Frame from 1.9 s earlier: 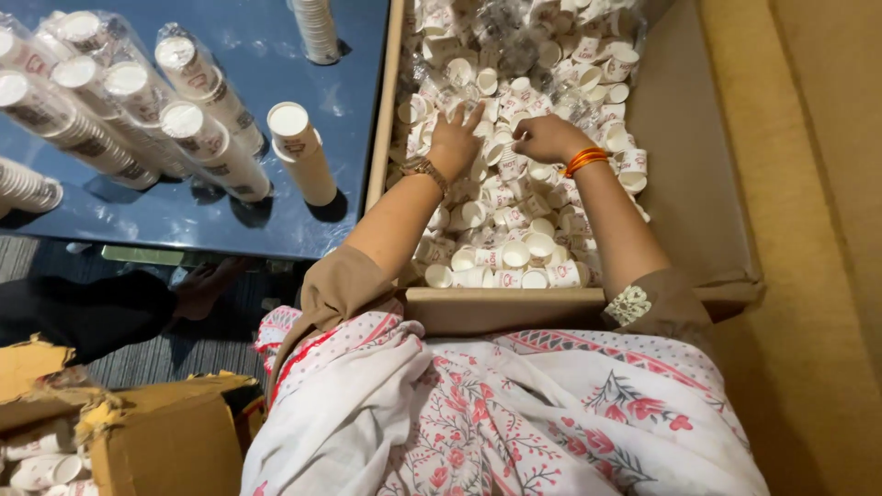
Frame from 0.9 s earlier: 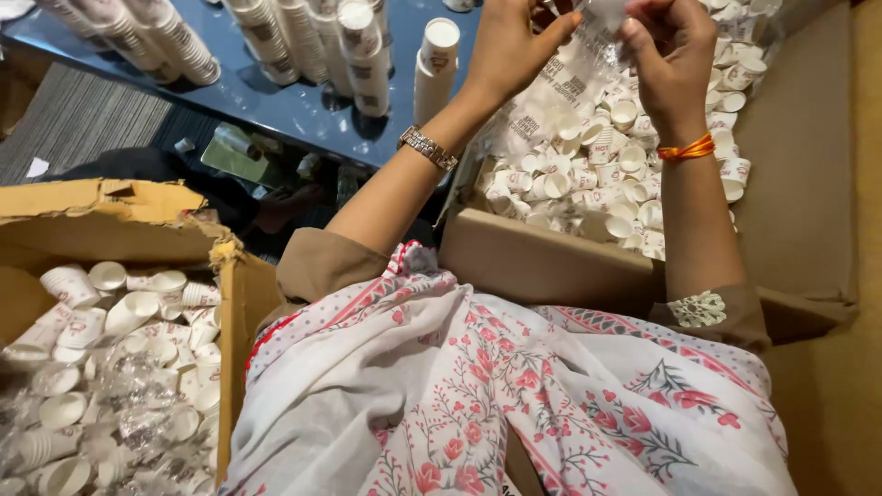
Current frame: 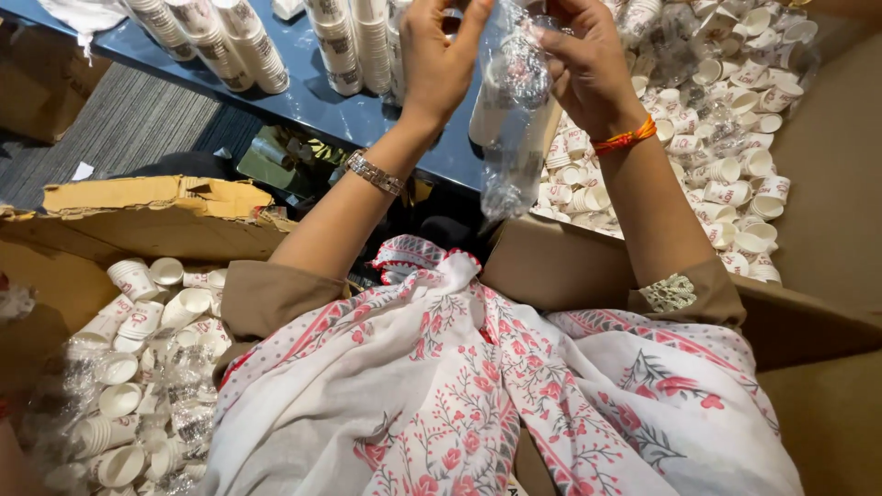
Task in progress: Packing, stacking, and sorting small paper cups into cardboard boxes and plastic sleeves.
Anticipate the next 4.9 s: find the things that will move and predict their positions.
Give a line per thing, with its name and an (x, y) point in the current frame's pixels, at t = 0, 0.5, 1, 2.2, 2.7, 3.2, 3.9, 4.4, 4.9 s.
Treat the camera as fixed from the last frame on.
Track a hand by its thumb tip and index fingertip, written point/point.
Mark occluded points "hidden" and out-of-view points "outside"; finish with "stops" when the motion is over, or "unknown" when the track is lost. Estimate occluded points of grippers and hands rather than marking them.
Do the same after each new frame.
tall stack of white paper cups: (493, 103) (493, 103) (493, 103) (493, 103) (493, 103) (493, 103) (493, 103) (470, 98) (452, 91)
clear plastic sleeve: (514, 110) outside outside (516, 20) (520, 17) (521, 21) (514, 31) (477, 67) (460, 64)
left hand: outside/(478, 5) (468, 23)/(485, 0) (483, 52)/(477, 39) (479, 93)/(477, 65) (482, 99)/(478, 59) (470, 107)/(477, 60) (456, 111)/(474, 65) (443, 139)/(451, 123) (430, 117)/(429, 115)
right hand: (542, 35)/outside (553, 32)/outside (524, 33)/(528, 31) (520, 65)/(510, 37) (523, 62)/(524, 40) (516, 63)/(521, 28) (512, 94)/(512, 56) (501, 125)/(499, 118) (481, 140)/(480, 135)

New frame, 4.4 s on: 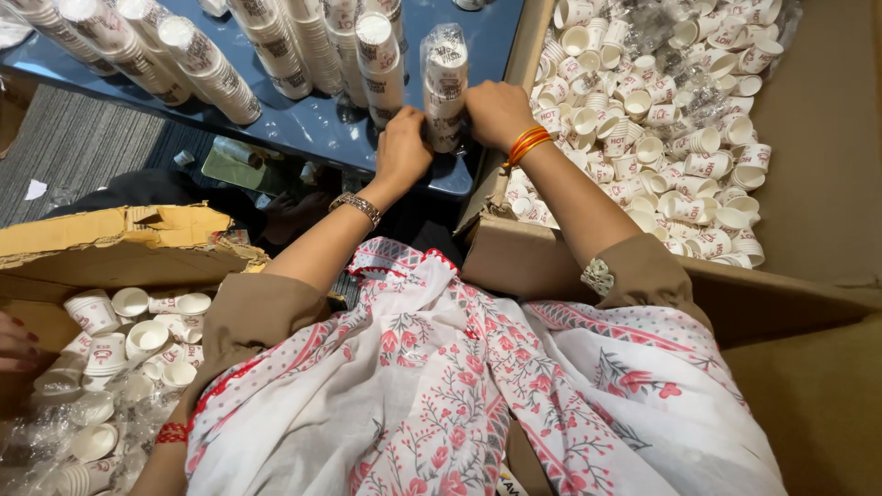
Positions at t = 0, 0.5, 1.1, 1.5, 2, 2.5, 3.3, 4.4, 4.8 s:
tall stack of white paper cups: (445, 96) (425, 90) (668, 77) (662, 112) (662, 98) (668, 113) (651, 117) stops
clear plastic sleeve: (445, 85) (422, 82) (647, 83) (629, 123) (637, 109) (644, 124) (631, 128) stops
left hand: (422, 140)/(428, 122) (405, 117)/(405, 114) outside (672, 22)/(673, 27) (665, 60)/(666, 61) (637, 60)/(632, 63) (651, 42)/(644, 39) (658, 44)/(649, 52) (657, 44)/(648, 48)
right hand: (481, 117)/(478, 110) (462, 137)/(461, 131) (632, 18)/(640, 15) (677, 58)/(677, 46) (682, 52)/(684, 50) (632, 89)/(646, 54) (649, 69)/(661, 46) stops

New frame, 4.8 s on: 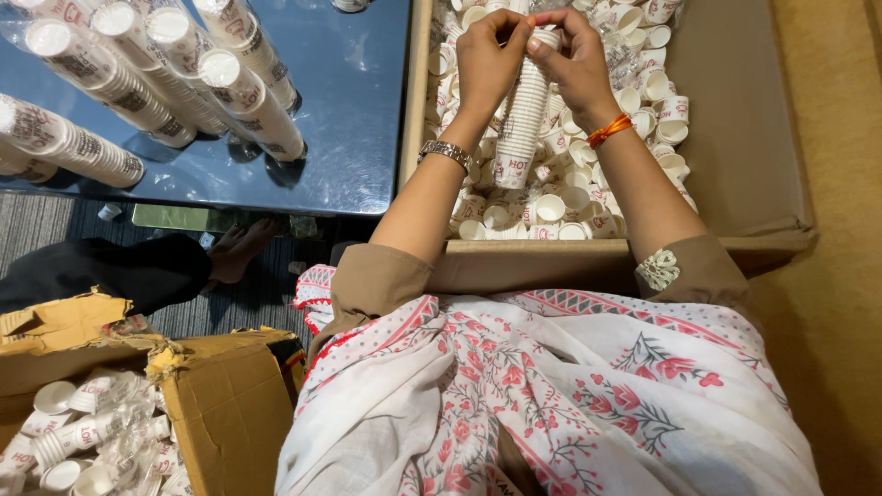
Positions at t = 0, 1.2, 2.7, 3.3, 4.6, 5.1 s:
tall stack of white paper cups: (526, 110) (528, 111) (530, 55) (313, 100) (284, 117) (284, 117)
clear plastic sleeve: (526, 110) (528, 111) (530, 55) (313, 100) (284, 117) (284, 117)
left hand: (530, 17)/(524, 21) (569, 82)/(548, 18) (492, 149)/(466, 80) (340, 158)/(289, 146) (462, 113)/(468, 72) (529, 135)/(540, 53)
right hand: (531, 42)/(535, 24) (560, 33)/(559, 48) (492, 133)/(492, 84) (489, 206)/(469, 182) (506, 157)/(500, 141) (531, 123)/(520, 97)

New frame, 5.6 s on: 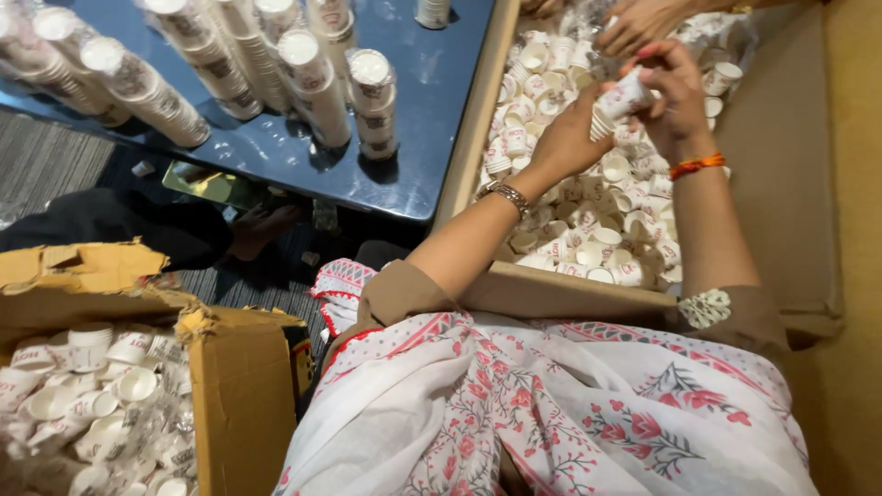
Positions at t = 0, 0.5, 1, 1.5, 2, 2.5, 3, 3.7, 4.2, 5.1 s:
short stack of white paper cups: (604, 118) (601, 102) (599, 108) (601, 110) (596, 112) (595, 106) (599, 106) (591, 95) (595, 108) (605, 117)
handful of white paper cups: hidden hidden hidden hidden hidden hidden hidden hidden (646, 134) (676, 140)
left hand: (615, 139)/(597, 77) (616, 122)/(591, 60) (617, 118)/(603, 76) (617, 122)/(606, 83) (607, 124)/(596, 69) (605, 122)/(589, 57) (608, 123)/(594, 59) (597, 115)/(584, 61) (594, 133)/(598, 67) (606, 143)/(616, 78)
right hand: (642, 72)/(641, 55) (620, 77)/(594, 76) (620, 85)/(600, 102) (536, 162)/(539, 154) (547, 183)/(541, 176) (558, 250)/(539, 241) (553, 164)/(528, 158) (562, 125)/(548, 113) (652, 122)/(648, 101) (683, 104)/(664, 87)

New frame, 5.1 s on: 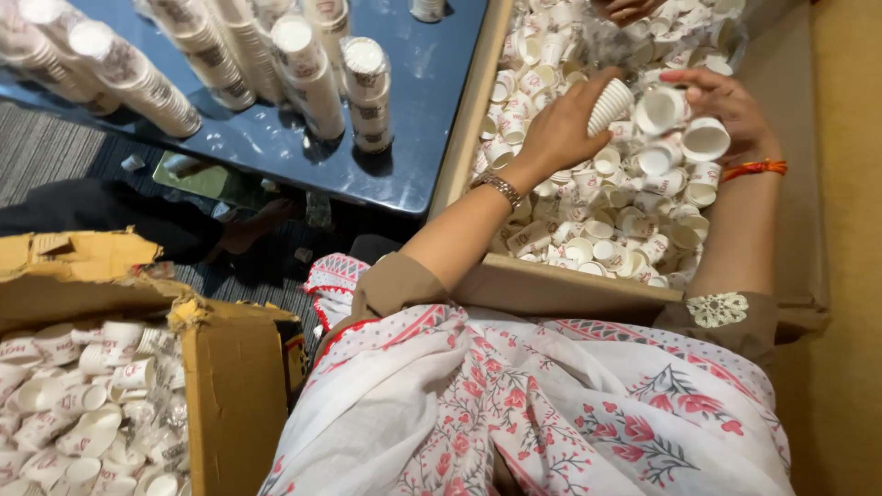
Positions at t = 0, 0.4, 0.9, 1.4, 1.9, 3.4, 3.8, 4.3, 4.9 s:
short stack of white paper cups: (608, 107) (606, 90) (614, 115) (621, 98) (603, 71) (618, 85) (612, 90) (612, 76) (620, 79)
handful of white paper cups: (678, 131) (632, 118) (632, 138) hidden hidden hidden hidden hidden hidden
left hand: (608, 134)/(619, 67) (614, 117)/(608, 52) (602, 145)/(611, 68) (614, 128)/(615, 67) (608, 97)/(593, 38) (602, 131)/(616, 47) (602, 133)/(613, 48) (622, 110)/(601, 30) (633, 115)/(611, 37)
right hand: (686, 94)/(667, 76) (636, 80)/(659, 35) (636, 94)/(635, 49) (679, 54)/(671, 40) (536, 169)/(527, 151) (652, 57)/(653, 37) (642, 62)/(643, 47) (581, 106)/(573, 92) (502, 225)/(489, 205)

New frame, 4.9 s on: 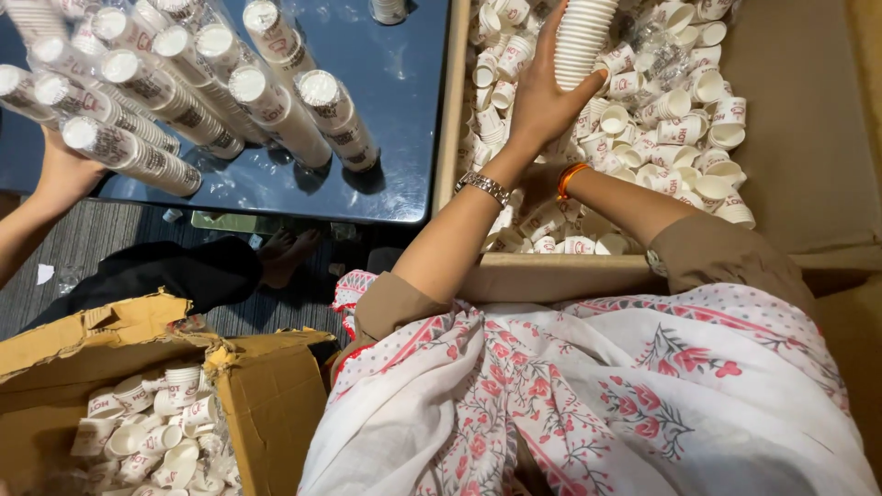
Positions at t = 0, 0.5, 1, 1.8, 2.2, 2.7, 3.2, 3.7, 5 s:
short stack of white paper cups: (583, 41) (582, 42) (570, 40) (590, 46) (592, 52) (596, 69) (590, 44) (602, 47) (587, 5)
few nested paper cups with red print: hidden hidden hidden outside outside (647, 32) hidden hidden hidden
left hand: (606, 75)/(563, 1) (602, 75)/outside (592, 75)/(551, 2) (602, 90)/(573, 4) (601, 95)/(578, 13) (582, 111)/(588, 28) (585, 94)/(571, 13) (588, 100)/(582, 19) (544, 30)/(544, 30)
right hand: (504, 213)/(490, 195) (541, 241)/(530, 225) (541, 233)/(525, 218) outside outside (650, 23)/(657, 4) (620, 13)/(618, 38) outside (564, 61)/(551, 59)

